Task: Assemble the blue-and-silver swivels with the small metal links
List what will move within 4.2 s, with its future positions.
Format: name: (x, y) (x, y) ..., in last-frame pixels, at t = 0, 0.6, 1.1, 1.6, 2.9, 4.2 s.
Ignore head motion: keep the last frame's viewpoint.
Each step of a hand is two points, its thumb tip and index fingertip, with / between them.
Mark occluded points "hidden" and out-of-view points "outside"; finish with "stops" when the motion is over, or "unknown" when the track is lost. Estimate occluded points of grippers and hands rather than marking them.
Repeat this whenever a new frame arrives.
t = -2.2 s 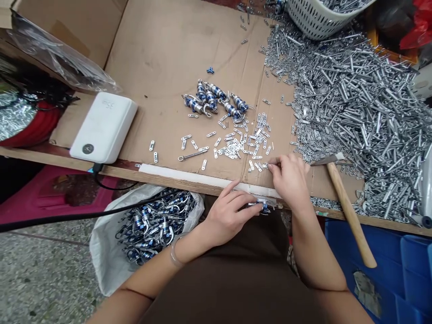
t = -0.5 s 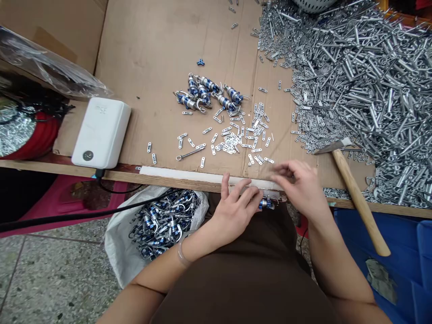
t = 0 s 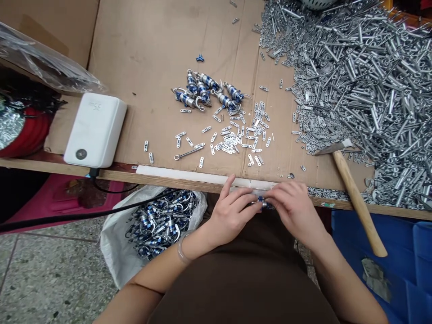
wooden-handled hammer: (354, 193) (356, 194) (321, 240) (360, 192) (355, 188) (355, 188)
blue-and-silver swivel: (264, 203) (266, 203) (266, 205) (268, 202) (268, 205) (265, 215)
left hand: (259, 207)/(262, 207) (260, 205)/(261, 206) (260, 205)/(262, 206) (258, 205)/(266, 205) (263, 210)/(270, 202) (258, 213)/(262, 214)
right hand: (269, 198)/(264, 199) (334, 163)/(341, 159) (287, 217)/(279, 199) (339, 162)/(346, 146) (283, 209)/(278, 199) (274, 212)/(272, 215)

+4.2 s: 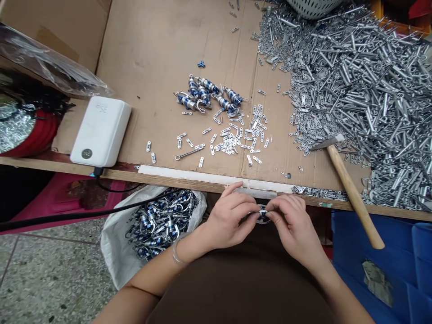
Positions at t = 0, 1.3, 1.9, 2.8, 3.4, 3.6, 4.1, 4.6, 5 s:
wooden-handled hammer: (350, 186) (350, 186) (338, 204) (361, 193) (350, 187) stops
blue-and-silver swivel: (263, 213) (263, 203) (265, 204) (265, 203) hidden hidden hidden hidden hidden
blue-and-silver swivel: (226, 105) (226, 105) (226, 105) (226, 105) (226, 105) (226, 105) (227, 116) (258, 202) (266, 204)
small flat metal link: hidden hidden hidden hidden (256, 157) (267, 160) (285, 164) hidden hidden
left hand: (255, 211)/(259, 213) (260, 205)/(260, 204) (261, 204)/(260, 202) (259, 204)/(262, 202) (191, 213)/(188, 220) (213, 207)/(214, 202) (228, 119)/(228, 106) (259, 206)/(263, 183) (262, 209)/(263, 205)
right hand: (271, 211)/(269, 214) (265, 197)/(262, 199) (324, 177)/(321, 172) (339, 164)/(345, 151) (259, 158)/(259, 160) (271, 162)/(269, 160) (291, 168)/(284, 161) (274, 204)/(266, 200) (275, 220)/(274, 213)

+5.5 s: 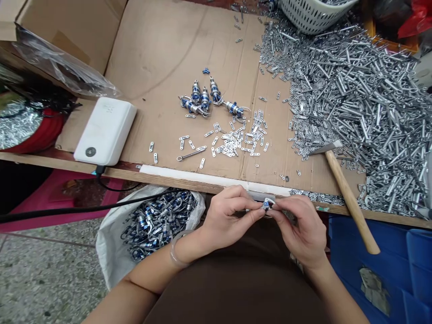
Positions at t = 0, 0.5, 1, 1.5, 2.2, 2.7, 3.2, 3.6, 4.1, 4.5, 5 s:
wooden-handled hammer: (346, 193) (346, 193) (346, 193) (346, 193) (346, 193) (322, 240) (352, 215) (351, 191) stops
blue-and-silver swivel: (267, 205) (261, 213) (262, 206) (261, 205) (261, 205) (261, 207) (262, 207) (262, 206) (262, 206) (262, 205) (259, 208)
bunch of small flat metal links: (237, 140) (237, 140) (237, 140) (237, 140) (237, 140) (237, 140) (237, 140) (237, 140) (237, 140) (239, 141) (263, 146)
left hand: (263, 211)/(263, 209) (261, 218)/(262, 203) (260, 209)/(260, 197) (261, 209)/(257, 204) (261, 207)/(256, 206) (261, 208)/(256, 206) (261, 208)/(256, 206) (261, 208)/(256, 205) (261, 209)/(256, 205) (261, 209)/(257, 205) (255, 217)/(257, 218)
right hand: (274, 212)/(274, 204) (268, 205)/(266, 209) (274, 157)/(269, 154) (271, 193)/(267, 197) (327, 166)/(334, 161) (284, 220)/(278, 201) (335, 190)/(336, 178) (332, 164)/(339, 148) (263, 159)/(259, 147) (207, 150)/(210, 124) (298, 160)/(308, 140)

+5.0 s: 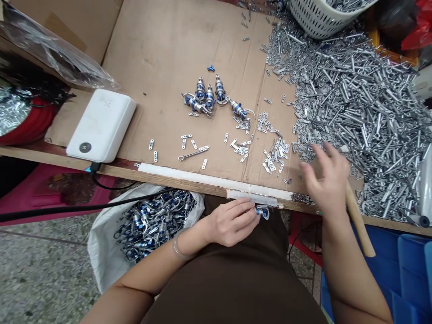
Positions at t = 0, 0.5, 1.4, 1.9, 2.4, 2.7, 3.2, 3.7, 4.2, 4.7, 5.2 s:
wooden-handled hammer: (350, 196) (350, 196) (350, 196) (350, 196) (350, 196) (350, 196) (350, 196) (350, 196) (350, 196) (350, 196) (330, 220)
blue-and-silver swivel: (261, 212) (268, 217) (265, 206) (267, 208) (267, 210) (266, 212) (261, 211) (263, 210) stops
left hand: (257, 221)/(259, 221) (262, 224)/(264, 220) (260, 213)/(264, 210) (262, 216)/(268, 211) (263, 210)/(263, 210) (263, 212)/(264, 213) (257, 212)/(261, 205) (259, 210)/(259, 204) (259, 210)/(258, 209) stops
right hand: (301, 164)/(311, 145) (296, 178)/(293, 177) (280, 166)/(278, 164) (276, 217)/(269, 212) (279, 215)/(271, 213) (274, 211)/(270, 207) (270, 205)/(268, 206) (269, 174)/(266, 176) (270, 202)/(264, 199) (275, 195)/(277, 195) (308, 197)/(305, 188)

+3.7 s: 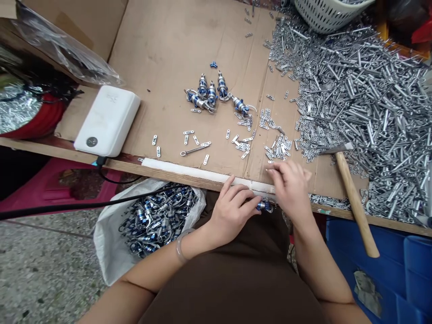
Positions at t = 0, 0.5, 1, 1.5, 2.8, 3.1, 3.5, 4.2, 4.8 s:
wooden-handled hammer: (353, 194) (353, 194) (353, 194) (331, 217) (352, 203) (347, 201) stops
left hand: (259, 206)/(259, 200) (260, 206)/(258, 205) (259, 207)/(258, 205) (259, 206)/(257, 205) (260, 208)/(264, 207) (260, 211)/(266, 208) (259, 207)/(265, 202) (263, 212)/(263, 212) (263, 209)/(264, 198)
right hand: (270, 170)/(267, 172) (270, 198)/(265, 195) (276, 191)/(278, 191) (310, 194)/(307, 185) (335, 173)/(342, 158) (278, 164)/(278, 162) (273, 218)/(263, 216) (274, 210)/(270, 210) (287, 166)/(282, 162)

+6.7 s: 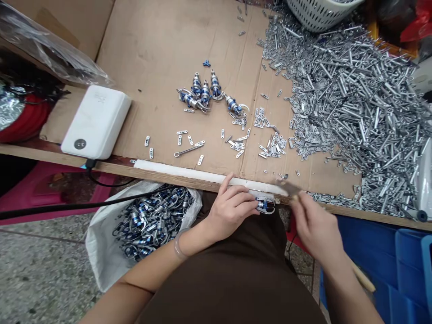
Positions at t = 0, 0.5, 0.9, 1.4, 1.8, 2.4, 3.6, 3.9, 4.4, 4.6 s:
wooden-handled hammer: (323, 230) (313, 244) (358, 210) (353, 200) stops
blue-and-silver swivel: (234, 105) (234, 105) (234, 105) (234, 105) (240, 142) (261, 199) (264, 206) (261, 211) (263, 204) (263, 204)
left hand: (260, 208)/(258, 205) (260, 209)/(258, 206) (254, 208)/(254, 207) (173, 212)/(169, 212) (232, 201)/(241, 193) (249, 202)/(261, 197) (259, 207)/(258, 207) (260, 220)/(262, 207) (257, 206)/(260, 198) (258, 207)/(261, 201)
right hand: (301, 202)/(296, 187) (282, 221)/(275, 201) (338, 176)/(347, 164) (261, 122)/(259, 120) (242, 145)/(241, 145) (283, 156)/(282, 157) (273, 206)/(267, 200) (270, 205)/(264, 207) (277, 166)/(276, 165) (278, 174)/(274, 176)

